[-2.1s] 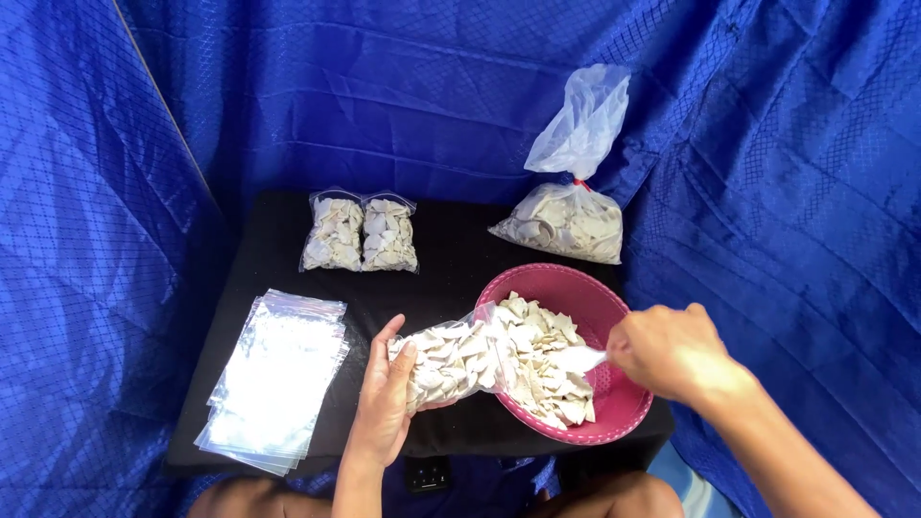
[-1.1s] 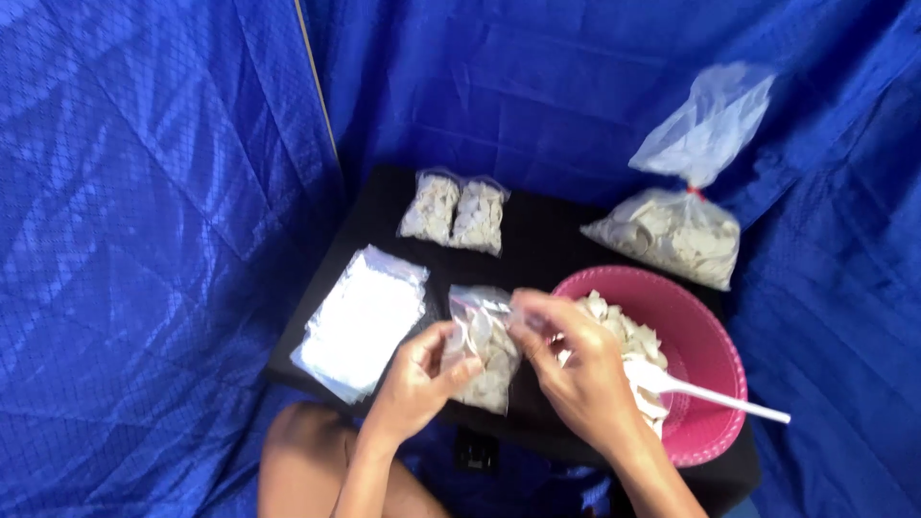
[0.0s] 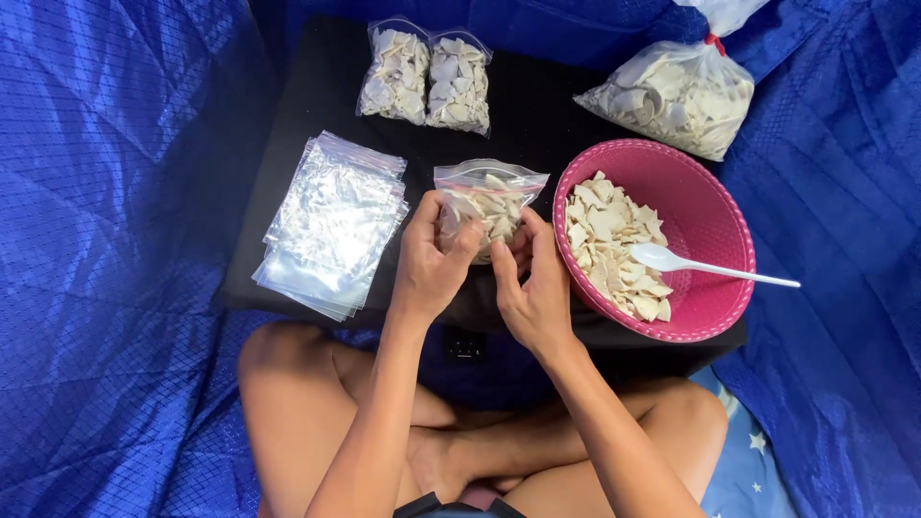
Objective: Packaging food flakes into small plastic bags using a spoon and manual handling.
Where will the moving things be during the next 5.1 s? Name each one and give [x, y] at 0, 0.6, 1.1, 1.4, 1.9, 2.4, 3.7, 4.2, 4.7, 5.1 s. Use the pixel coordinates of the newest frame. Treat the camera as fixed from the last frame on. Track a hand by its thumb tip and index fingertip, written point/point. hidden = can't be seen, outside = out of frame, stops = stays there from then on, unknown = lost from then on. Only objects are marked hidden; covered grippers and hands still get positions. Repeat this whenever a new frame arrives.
small clear zip bag of flakes: [485, 209] [483, 211] [476, 213] [478, 217] [480, 223] [460, 205] [465, 221] [507, 206] [505, 230] [520, 241]
left hand: [479, 225]/[470, 220] [502, 226]/[480, 217] [495, 224]/[474, 205] [487, 234]/[477, 213] [489, 236]/[480, 216] [475, 225]/[466, 210] [463, 221]/[457, 214] [520, 201]/[476, 108] [514, 195]/[500, 178] [517, 221]/[529, 189]
right hand: [494, 245]/[516, 212] [493, 240]/[505, 211] [500, 241]/[510, 215] [503, 248]/[514, 220] [506, 250]/[514, 226] [489, 212]/[474, 199] [571, 246]/[578, 217] [498, 254]/[497, 227] [527, 257]/[520, 222] [549, 252]/[532, 224]

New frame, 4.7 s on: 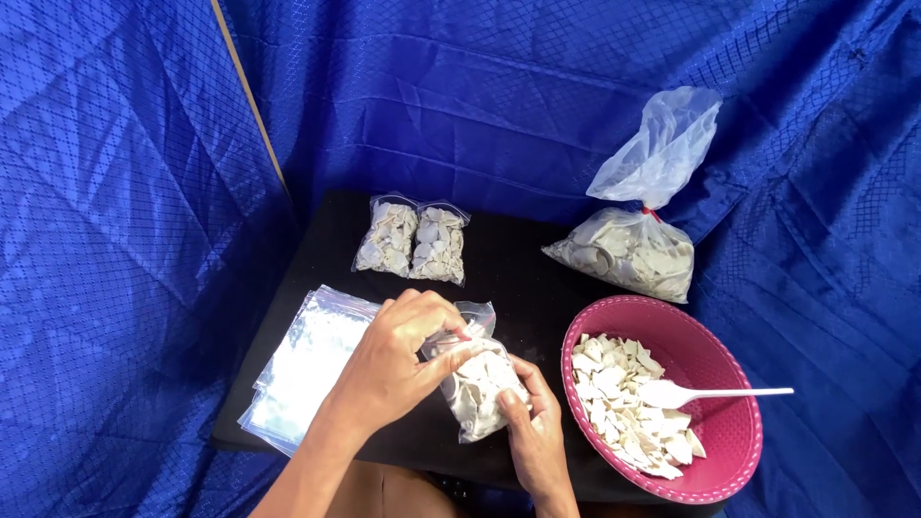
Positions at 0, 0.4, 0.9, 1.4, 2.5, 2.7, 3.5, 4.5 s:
small clear zip bag of flakes: [475, 377] [488, 387] [474, 379] [480, 359] [476, 379] [475, 385] [457, 391] [464, 411]
left hand: [473, 354]/[461, 339] [474, 379]/[483, 351] [466, 343]/[459, 339] [458, 328]/[429, 266] [483, 395]/[470, 359] [477, 389]/[467, 369] [450, 374]/[462, 363] [426, 383]/[458, 369]
right hand: [501, 396]/[495, 361] [521, 392]/[508, 361] [499, 399]/[490, 369] [497, 399]/[501, 366] [484, 401]/[485, 362] [490, 393]/[486, 367] [486, 390]/[475, 360] [502, 392]/[505, 328]

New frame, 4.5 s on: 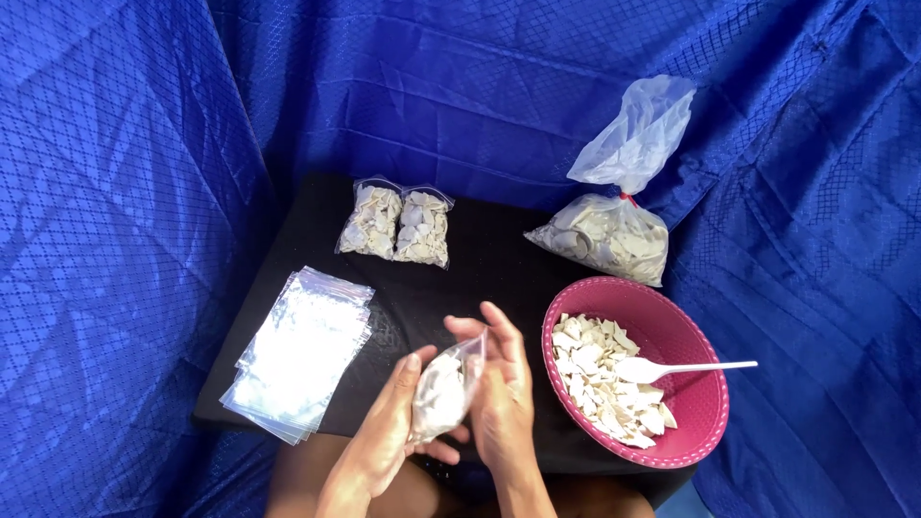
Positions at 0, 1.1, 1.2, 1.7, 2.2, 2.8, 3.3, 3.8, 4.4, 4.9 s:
small clear zip bag of flakes: [445, 388] [435, 384] [442, 385] [450, 384] [457, 373] [455, 372] [451, 371] [445, 354] [452, 369] [453, 356]
left hand: [408, 362]/[439, 349] [418, 365]/[407, 320] [428, 375]/[419, 323] [440, 372]/[430, 319] [439, 361]/[430, 311] [425, 347]/[419, 309] [427, 352]/[419, 308] [416, 342]/[403, 303] [462, 367]/[467, 353] [462, 358]/[459, 333]
right hand: [481, 369]/[484, 308] [483, 394]/[474, 387] [486, 394]/[476, 372] [497, 383]/[487, 385] [500, 375]/[497, 359] [497, 375]/[490, 359] [484, 374]/[490, 365] [485, 366]/[496, 337] [484, 334]/[486, 323] [468, 353]/[486, 321]

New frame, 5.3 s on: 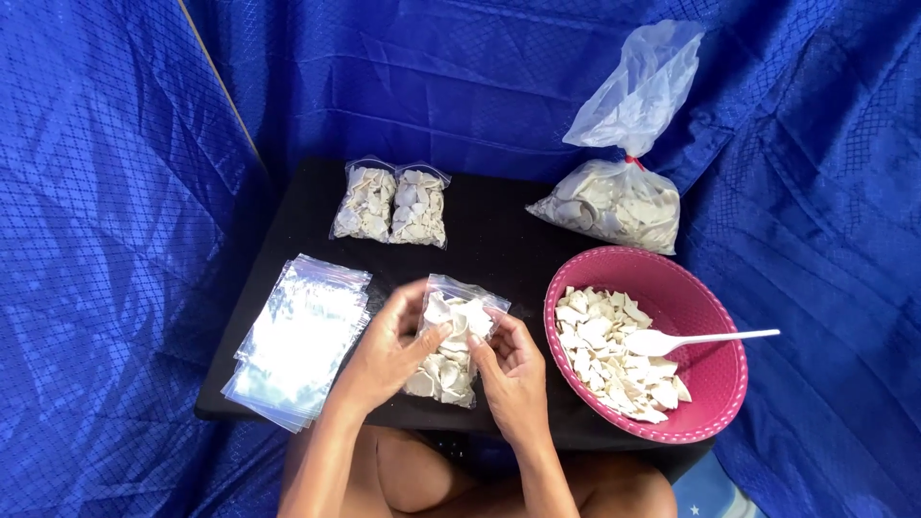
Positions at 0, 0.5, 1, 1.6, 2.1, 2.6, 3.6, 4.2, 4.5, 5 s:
small clear zip bag of flakes: [452, 342] [459, 343] [464, 343] [463, 345] [469, 337] [450, 322] [507, 353] [520, 362] stops
white plastic spoon: [694, 338] [694, 338] [694, 338] [694, 338] [694, 338] [694, 338] [694, 338] [716, 351] [709, 331] [699, 296]
left hand: [449, 337]/[438, 285] [486, 313]/[481, 312] [467, 308]/[467, 294] [466, 301]/[457, 299] [464, 334]/[454, 286] [439, 316]/[432, 277] [504, 327]/[516, 304] [523, 344]/[534, 308] [526, 348]/[536, 324] [527, 353]/[537, 323]
right hand: [472, 346]/[481, 313] [476, 347]/[485, 309] [460, 354]/[479, 308] [459, 356]/[478, 309] [476, 345]/[489, 307] [467, 353]/[472, 317] [588, 407]/[592, 390] [730, 345]/[733, 355] [649, 358]/[657, 374] [716, 307]/[717, 316]

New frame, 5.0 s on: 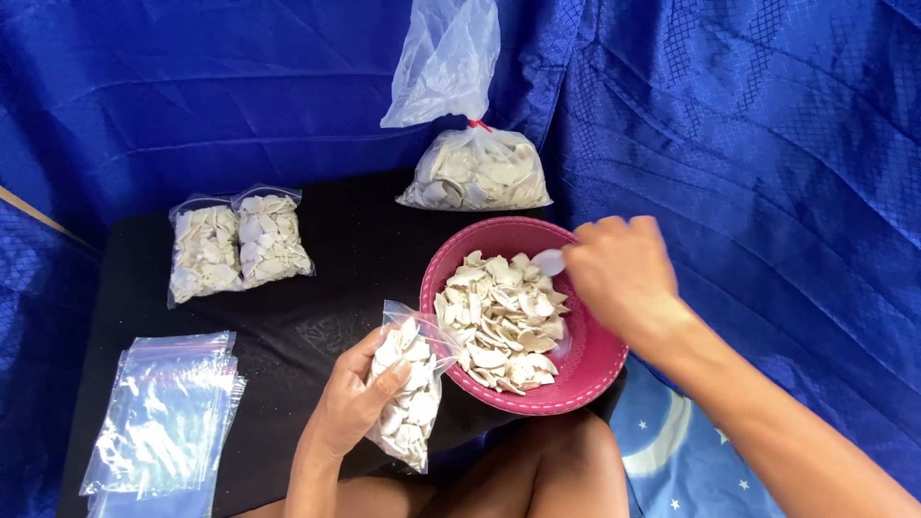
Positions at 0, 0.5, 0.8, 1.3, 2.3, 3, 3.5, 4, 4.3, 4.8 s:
white plastic spoon: [555, 260] [527, 308] [553, 301] [532, 293] [510, 291] [458, 325] [454, 337] [553, 295] [577, 314] [573, 308]
left hand: [407, 373]/[415, 333] [408, 375]/[414, 330] [409, 378]/[414, 331] [410, 377]/[415, 332] [401, 400]/[414, 328] [413, 405]/[421, 331] [408, 399]/[410, 328] stops
right hand: [582, 261]/[587, 268] [544, 327]/[520, 326] [583, 307]/[558, 296] [556, 291]/[546, 289] [527, 301]/[517, 287] [482, 324]/[481, 317] [481, 331]/[481, 321] [586, 286]/[598, 299] [601, 309]/[612, 321] [604, 310]/[588, 305]

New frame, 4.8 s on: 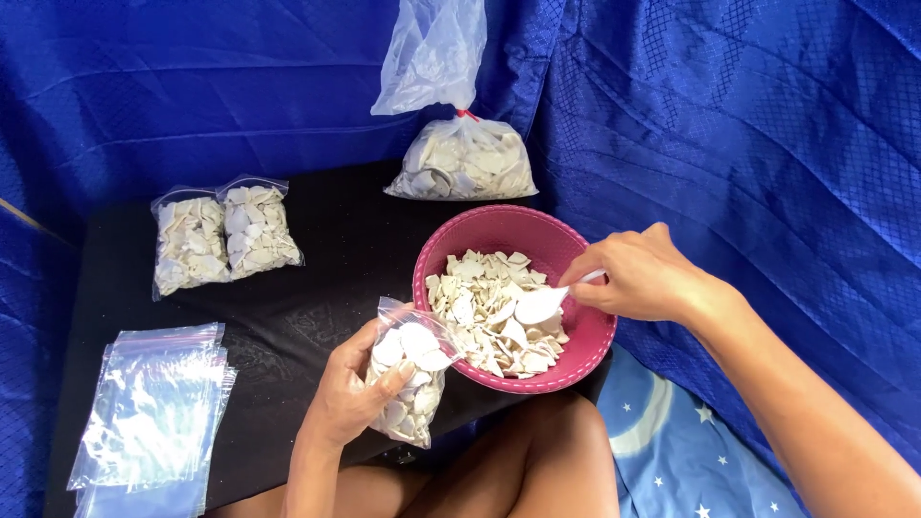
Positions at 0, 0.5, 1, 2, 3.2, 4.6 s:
white plastic spoon: [563, 291] [531, 292] [523, 284] [507, 282] [440, 300] [424, 314]
right hand: [592, 292]/[576, 288] [554, 294]/[544, 297] [539, 288]/[527, 286] [517, 290]/[508, 285] [469, 291]/[487, 306] [451, 306]/[457, 305]

